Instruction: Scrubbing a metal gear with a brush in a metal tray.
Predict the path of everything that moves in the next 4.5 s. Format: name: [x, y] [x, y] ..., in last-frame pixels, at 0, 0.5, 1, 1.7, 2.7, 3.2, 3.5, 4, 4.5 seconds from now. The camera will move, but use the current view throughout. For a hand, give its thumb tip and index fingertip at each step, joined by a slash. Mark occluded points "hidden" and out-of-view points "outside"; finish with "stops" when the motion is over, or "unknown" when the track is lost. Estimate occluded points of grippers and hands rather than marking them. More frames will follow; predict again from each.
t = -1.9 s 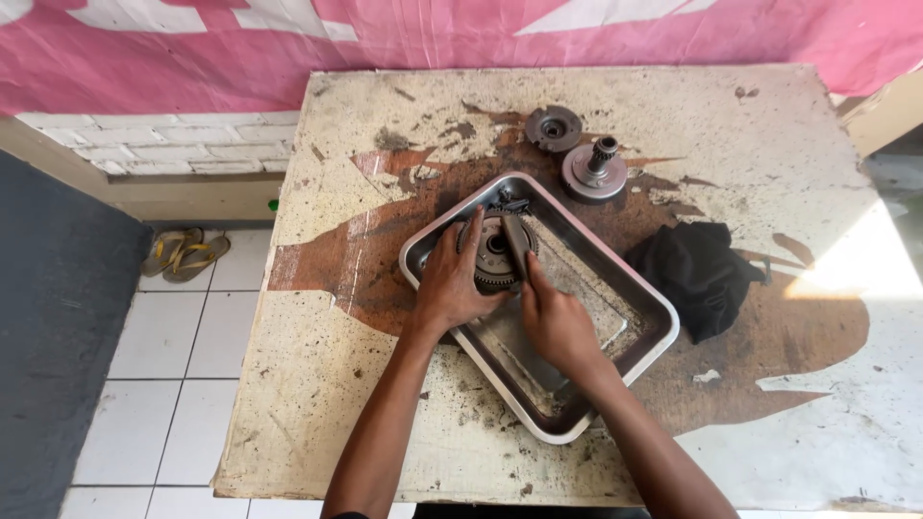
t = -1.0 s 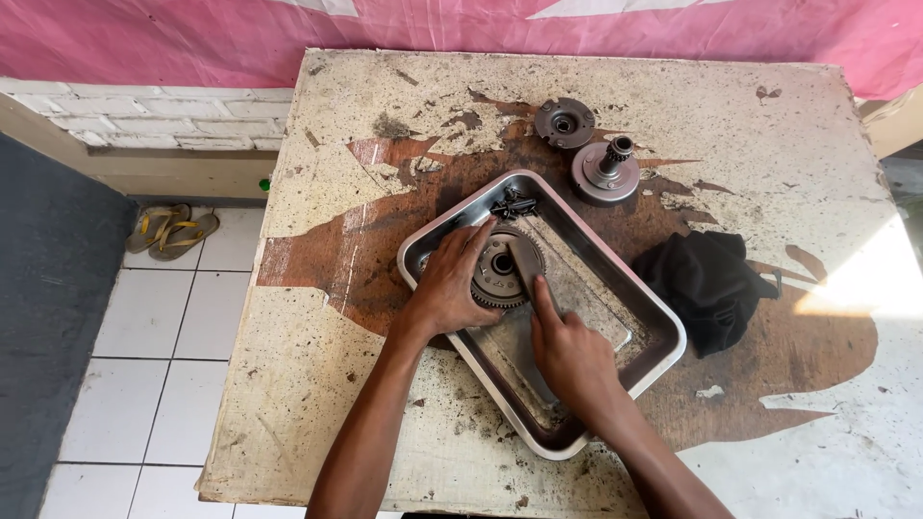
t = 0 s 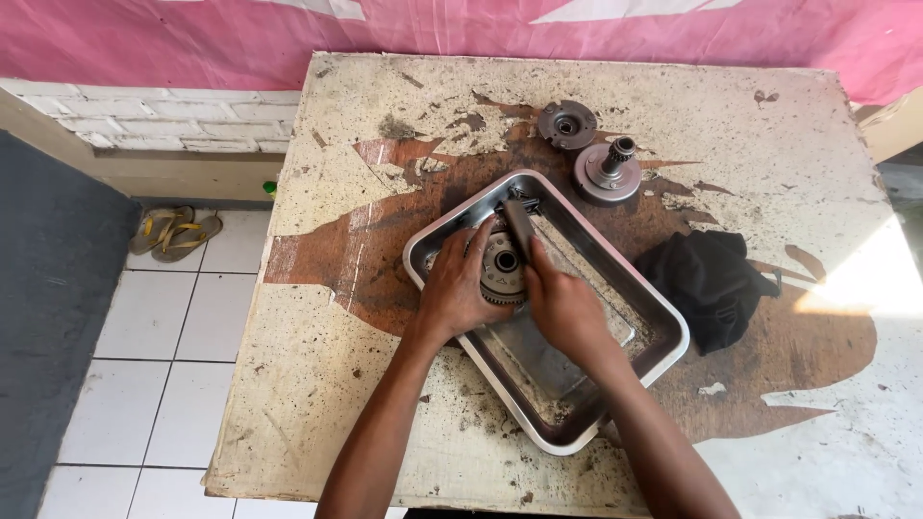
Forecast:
long gray-brown scrub brush: [528, 242] [543, 308] [532, 279] [524, 248] [525, 250] [533, 296] [533, 238] [555, 313] [521, 255]
right hand: [523, 275]/[526, 239] [544, 348]/[553, 308] [531, 314]/[541, 275] [524, 286]/[525, 247] [524, 299]/[527, 261] [537, 347]/[544, 305] [535, 284]/[531, 246] [572, 365]/[577, 323] [519, 300]/[526, 264]

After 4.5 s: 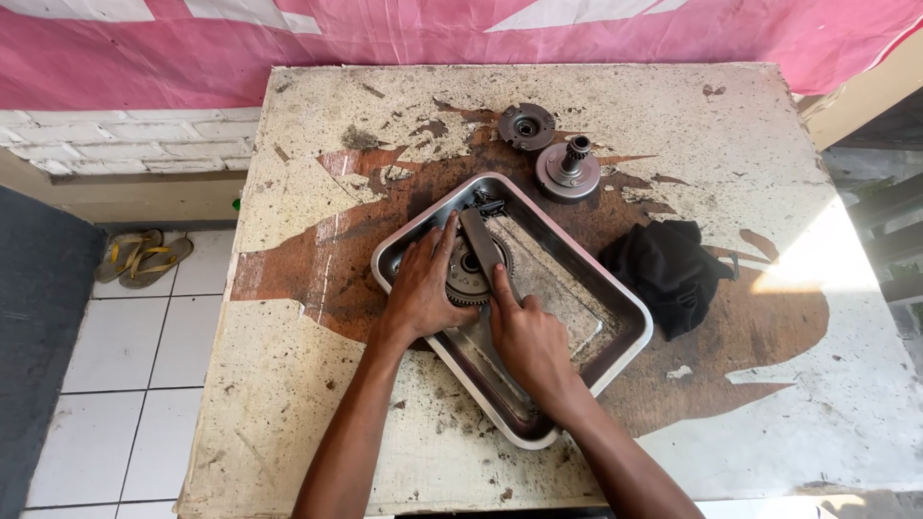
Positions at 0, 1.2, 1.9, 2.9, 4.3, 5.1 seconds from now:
long gray-brown scrub brush: [487, 254] [521, 317] [509, 301] [512, 300] [516, 273] [519, 298]
left hand: [482, 318]/[448, 210] [475, 308]/[443, 209] [484, 315]/[433, 210] [480, 306]/[445, 230] [451, 246]/[424, 223] [482, 300]/[442, 209]
right hand: [489, 299]/[493, 263] [538, 376]/[533, 333] [517, 356]/[522, 315] [530, 360]/[531, 320] [524, 327]/[532, 288] [529, 354]/[536, 314]

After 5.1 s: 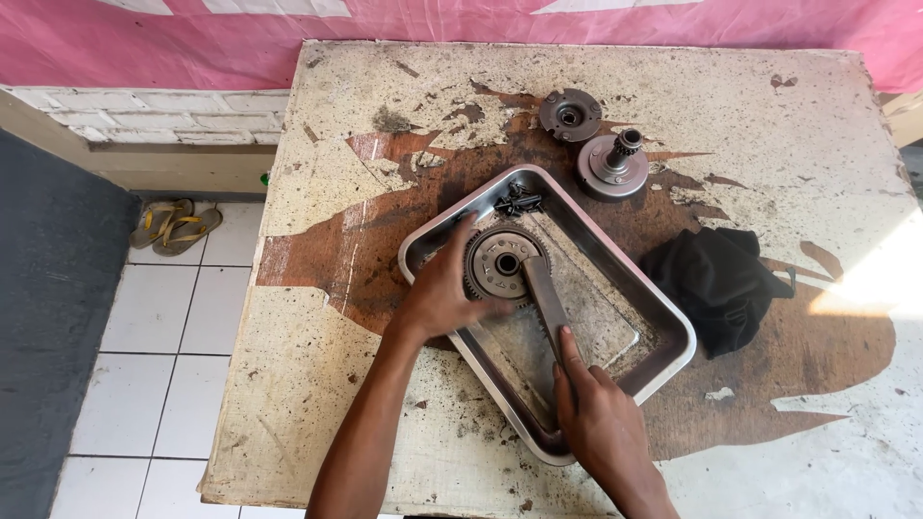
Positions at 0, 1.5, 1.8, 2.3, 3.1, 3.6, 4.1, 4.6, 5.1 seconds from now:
long gray-brown scrub brush: [551, 310] [553, 331] [527, 273] [542, 334] [572, 295] [533, 265] [543, 321] [550, 234] [550, 309]
left hand: [512, 311]/[475, 208] [517, 325]/[469, 223] [516, 321]/[473, 227] [502, 315]/[474, 235] [506, 326]/[471, 212] [508, 313]/[468, 216] [502, 315]/[474, 214] [504, 317]/[478, 218] [515, 322]/[470, 213]
right hand: [558, 372]/[568, 328] [564, 400]/[570, 351] [529, 329]/[537, 288] [552, 403]/[554, 354] [587, 359]/[592, 312] [541, 319]/[539, 278] [555, 389]/[553, 340] [556, 285]/[553, 246] [564, 368]/[569, 322]

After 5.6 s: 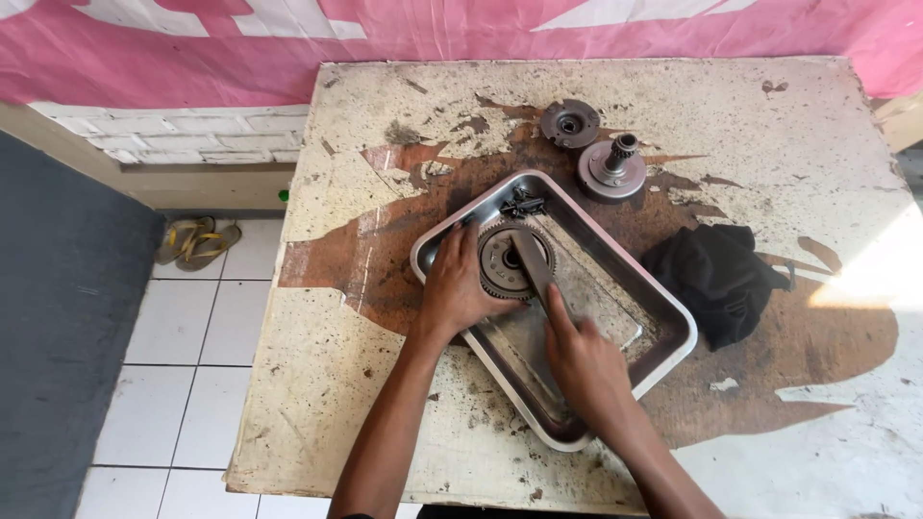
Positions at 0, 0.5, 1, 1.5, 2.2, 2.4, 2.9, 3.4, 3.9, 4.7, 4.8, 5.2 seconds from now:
long gray-brown scrub brush: [539, 274] [531, 242] [553, 310] [530, 246] [508, 247] [519, 250] [554, 299] [550, 299] [527, 237] [548, 298] [537, 270] [551, 315]
left hand: [527, 311]/[470, 217] [521, 308]/[483, 233] [523, 309]/[479, 227] [524, 309]/[478, 229] [518, 304]/[481, 237] [520, 304]/[479, 236] [527, 309]/[478, 218] [523, 305]/[477, 222] [515, 304]/[480, 234] [517, 307]/[484, 228] stops
right hand: [544, 324]/[548, 282] [538, 290]/[539, 255] [569, 367]/[574, 325] [531, 291]/[538, 257] [514, 292]/[513, 258] [527, 298]/[523, 263] [567, 354]/[574, 312] [557, 352]/[564, 312] [530, 285]/[535, 252] [547, 350]/[548, 309] [536, 317]/[537, 277] [556, 363]/[561, 322]

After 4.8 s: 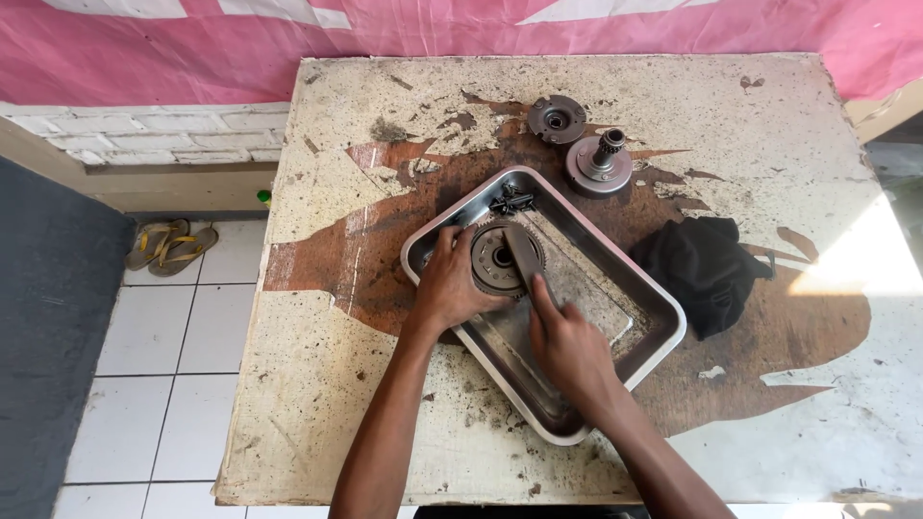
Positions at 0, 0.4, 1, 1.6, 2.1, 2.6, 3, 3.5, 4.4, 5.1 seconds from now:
long gray-brown scrub brush: [529, 268] [545, 313] [534, 221] [534, 285] [550, 305] [522, 226] [556, 307] [526, 253] [573, 274] [521, 251]
right hand: [529, 315]/[529, 276] [551, 361]/[555, 319] [552, 259]/[547, 227] [545, 320]/[548, 283] [556, 354]/[555, 311] [524, 265]/[526, 230] [569, 352]/[567, 309] [529, 296]/[534, 258] [587, 318]/[583, 281] [525, 295]/[525, 257]

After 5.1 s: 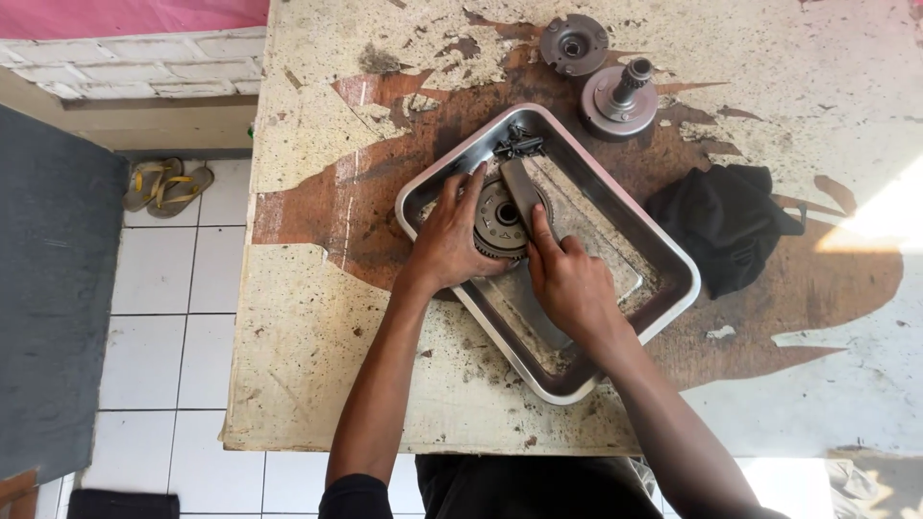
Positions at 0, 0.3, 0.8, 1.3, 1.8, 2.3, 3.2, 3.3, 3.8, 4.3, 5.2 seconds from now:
long gray-brown scrub brush: [528, 202] [547, 260] [530, 207] [600, 278] [533, 195] [545, 259] [528, 188] [523, 182] [560, 293] [548, 235] [530, 183]
right hand: [530, 250]/[531, 208] [550, 309]/[550, 262] [526, 259]/[532, 216] [597, 347]/[612, 279] [530, 247]/[531, 207] [546, 317]/[547, 273] [526, 242]/[537, 201] [517, 232]/[529, 191] [572, 360]/[577, 308] [545, 284]/[559, 240] [529, 232]/[540, 195]

